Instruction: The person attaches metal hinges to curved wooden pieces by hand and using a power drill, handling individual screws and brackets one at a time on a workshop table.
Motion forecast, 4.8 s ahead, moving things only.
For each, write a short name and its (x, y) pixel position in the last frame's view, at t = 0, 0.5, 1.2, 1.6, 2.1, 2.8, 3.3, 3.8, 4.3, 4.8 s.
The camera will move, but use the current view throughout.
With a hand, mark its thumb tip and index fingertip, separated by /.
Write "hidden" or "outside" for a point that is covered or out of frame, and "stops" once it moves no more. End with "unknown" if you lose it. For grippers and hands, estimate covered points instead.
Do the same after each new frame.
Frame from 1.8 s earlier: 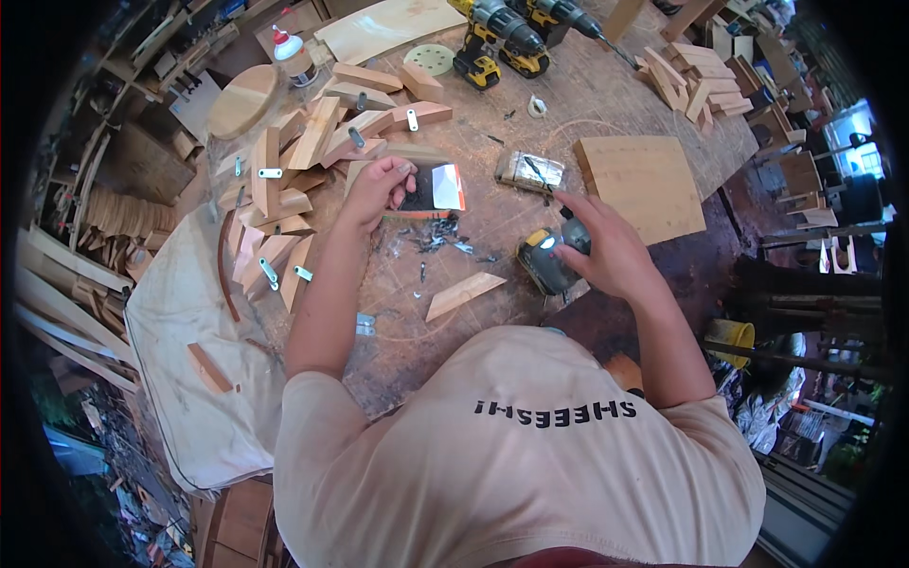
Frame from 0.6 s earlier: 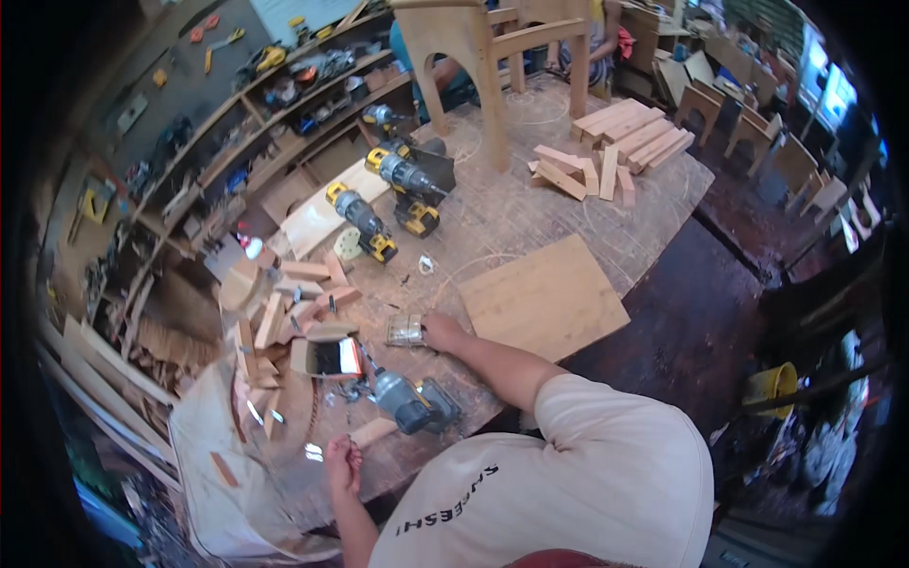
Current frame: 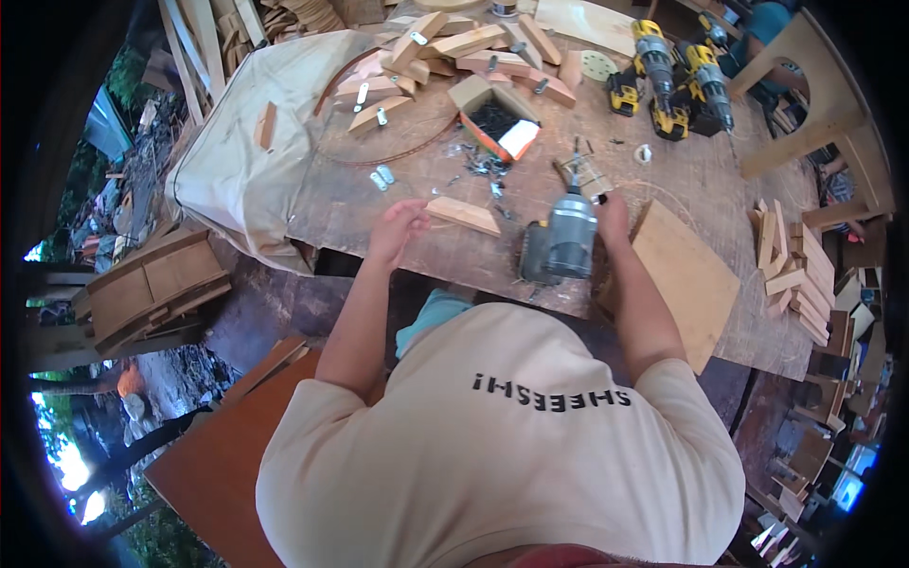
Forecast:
flat metal bracket: (385, 175) (383, 175) (408, 161) (408, 168) (431, 203) (458, 197) (462, 203) (466, 210) (460, 205) (467, 215)
bunch of flat metal brackets: (378, 182) (378, 182) (378, 182) (378, 182) (378, 182) (378, 182) (378, 182) (383, 182) (391, 169) (471, 180)
left hand: (415, 205)/(424, 200) (393, 181)/(378, 159) (409, 154)/(418, 147) (401, 149)/(429, 157) (417, 192)/(426, 190) (393, 178)/(399, 171) (385, 180)/(383, 172) (388, 184)/(397, 172) (393, 176)/(390, 167) (471, 174)/(468, 165)
right hand: (594, 198)/(598, 191) (606, 204)/(613, 203) (591, 292)/(598, 289) (506, 281)/(506, 280) (432, 214)/(440, 202) (449, 200)/(451, 203) (451, 206)/(455, 204) (456, 211)/(459, 211) (448, 208)/(452, 208) (455, 218)/(457, 217)

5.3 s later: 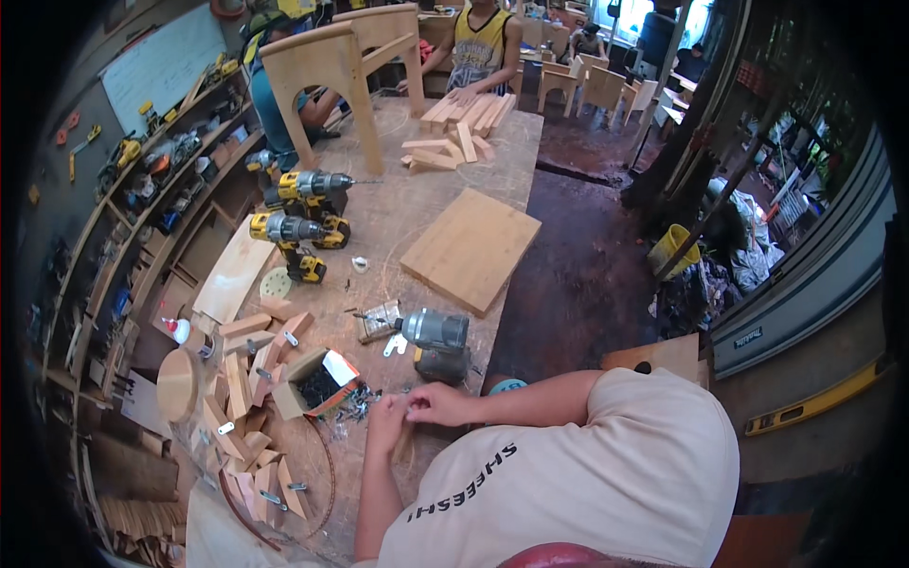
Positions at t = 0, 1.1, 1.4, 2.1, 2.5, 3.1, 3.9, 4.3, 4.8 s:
flat metal bracket: hidden (424, 439) (424, 439) (417, 436) (390, 446) (395, 453) (397, 454) (396, 451) (379, 444)
left hand: (400, 392)/(407, 399) (377, 432)/(385, 437) (382, 453)/(387, 453) (398, 442)/(390, 433) (384, 447)/(388, 432) (382, 450)/(386, 438) (386, 449)/(390, 441) (386, 449)/(389, 440) (367, 443)/(372, 432)
right hand: (409, 414)/(408, 407) (394, 364)/(388, 365) (416, 413)/(413, 408) (417, 434)/(425, 436) (396, 445)/(399, 444) (388, 446)/(377, 443) (390, 442)/(381, 438) (394, 438)/(386, 437) (404, 441)/(397, 439)

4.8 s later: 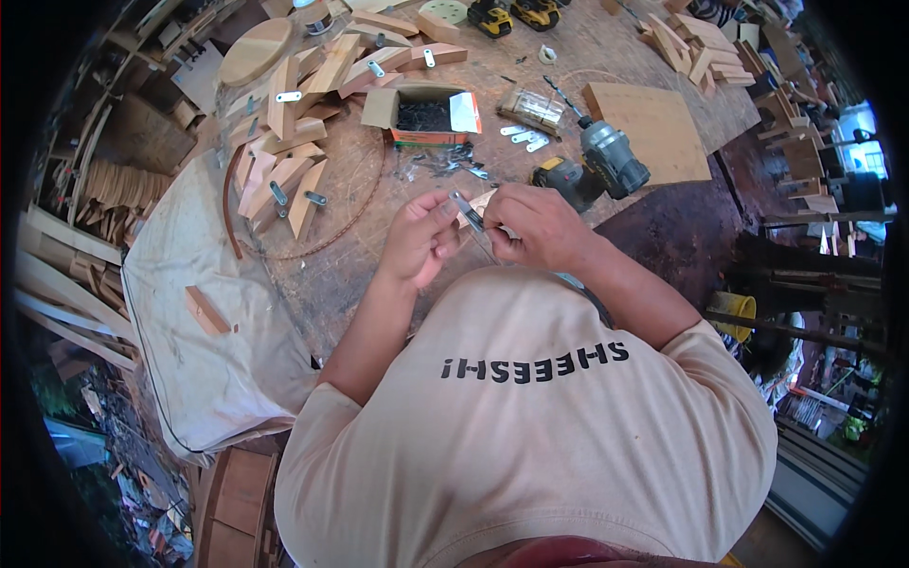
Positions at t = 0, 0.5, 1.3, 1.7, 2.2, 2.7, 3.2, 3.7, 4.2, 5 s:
flat metal bracket: (467, 210) (418, 186) (314, 184) (310, 179) (315, 181) (343, 163) (370, 159) (483, 220) (508, 217) (488, 227)
left hand: (452, 200)/(464, 193) (405, 184)/(414, 177) (303, 186)/(308, 180) (298, 181)/(307, 169) (305, 180)/(309, 172) (334, 158)/(342, 149) (358, 152)/(366, 144) (474, 212)/(481, 207) (476, 204)/(467, 191) (471, 214)/(472, 210)
right hand: (497, 228)/(499, 219) (486, 232)/(486, 223) (447, 176)/(443, 166) (444, 174)/(444, 165) (485, 252)/(483, 251) (708, 497)/(702, 516) (530, 389)/(509, 382) (486, 210)/(484, 220) (507, 218)/(507, 222) (487, 225)/(492, 232)

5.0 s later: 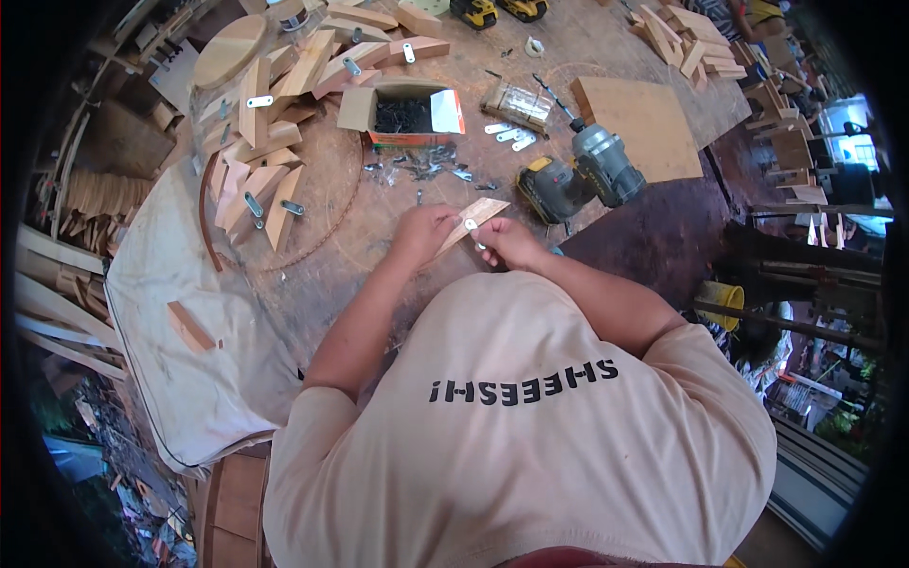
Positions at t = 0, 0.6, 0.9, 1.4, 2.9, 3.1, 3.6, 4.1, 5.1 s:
grey and yellow cordless impact driver: (588, 172) (588, 172) (588, 172) (591, 174) (580, 210) stops
small black screw: hidden hidden hidden (421, 196) (506, 115) stops
left hand: (454, 219)/(455, 214) (463, 216)/(454, 213) (441, 206)/(441, 202) (427, 196)/(431, 182) (495, 112)/(501, 111) (495, 111)/(503, 108) (496, 112)/(502, 113) (502, 111)/(508, 110) (495, 112)/(508, 103)
right hand: (471, 229)/(476, 236) (474, 225)/(478, 235) (523, 245)/(525, 251) (567, 177)/(572, 156) (547, 212)/(547, 185) stops

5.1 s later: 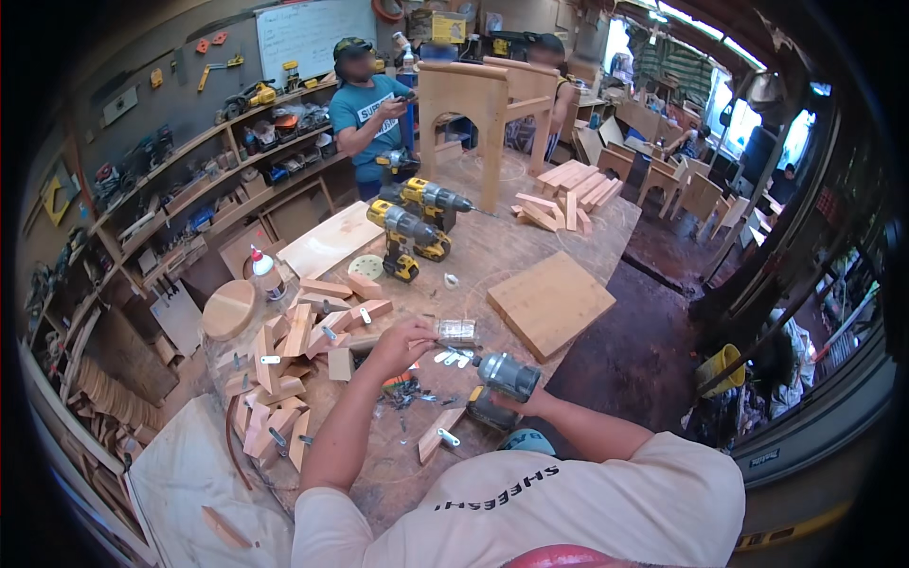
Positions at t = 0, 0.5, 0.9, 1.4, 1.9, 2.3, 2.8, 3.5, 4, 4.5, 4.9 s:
grey and yellow cordless impact driver: (503, 383) (500, 383) (494, 383) (468, 393) stops
small black screw: (440, 344) (428, 359) (431, 408) (437, 421) (437, 428) (438, 428) (438, 429) (431, 432) (435, 431) stops
left hand: (431, 344)/(437, 335) (417, 363)/(422, 352) (414, 420)/(429, 402) (429, 432)/(443, 417) (430, 433)/(443, 416) (430, 434)/(442, 417) (431, 435)/(443, 417) (428, 427)/(430, 414) stops
right hand: (495, 398)/(491, 382) (495, 400)/(489, 382) (497, 401)/(479, 384) (478, 411)/(485, 402) (475, 408)/(490, 399) (473, 408)/(488, 398) (472, 408)/(487, 398) (478, 409)/(463, 395) (487, 403)/(471, 391) (483, 405)/(475, 392) (483, 402)/(466, 393)

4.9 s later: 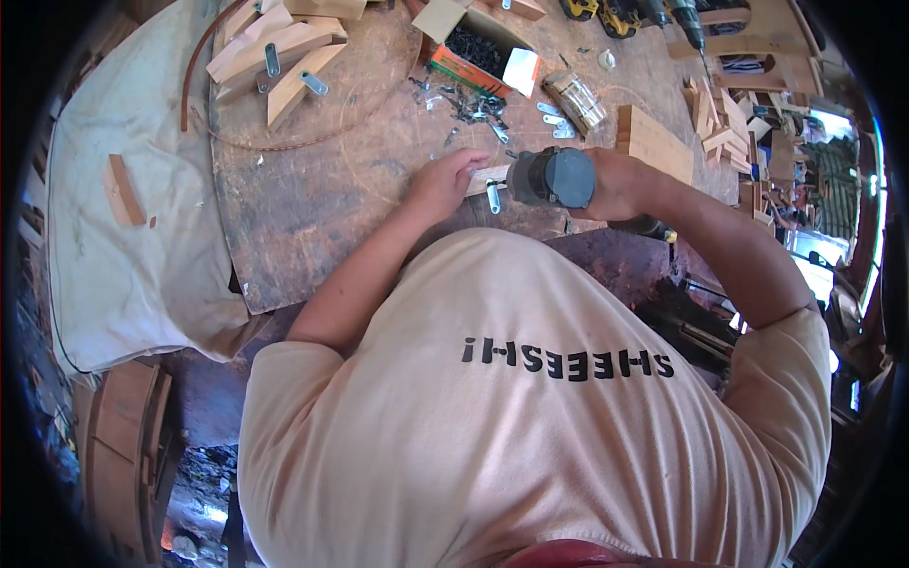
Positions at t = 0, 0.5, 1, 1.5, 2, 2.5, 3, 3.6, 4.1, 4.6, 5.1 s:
grey and yellow cordless impact driver: (564, 182) (562, 170) (528, 174) (533, 175) (528, 175) (529, 173) (526, 173) (523, 189) (523, 181) (529, 160) (543, 159)
trapezoid wooden block: (489, 179) (487, 175) (469, 179) hidden hidden hidden hidden (462, 189) (452, 179) (454, 161) (463, 165)
flat metal bracket: (493, 197) (493, 197) (493, 197) (493, 197) (493, 197) (493, 197) (493, 197) (493, 197) (472, 208) (458, 173) (459, 174)
small black screw: (494, 186) (494, 182) hidden hidden hidden hidden hidden hidden hidden hidden (464, 168)
left hand: (468, 165)/(483, 151) (467, 162)/(482, 150) (464, 164)/(470, 157) (491, 212)/(482, 175) (494, 206)/(479, 166) (495, 206)/(482, 169) (490, 213)/(482, 171) (446, 204)/(442, 183) (451, 197)/(455, 199) (448, 173)/(451, 177) (454, 176)/(459, 185)
right hand: (576, 207)/(563, 177) (571, 201)/(565, 176) (551, 201)/(558, 193) (552, 208)/(560, 202) (549, 207)/(558, 201) (549, 206)/(556, 199) (539, 218)/(549, 201) (543, 227)/(551, 211) (536, 224)/(546, 206) (534, 189)/(536, 174) (547, 191)/(534, 158)

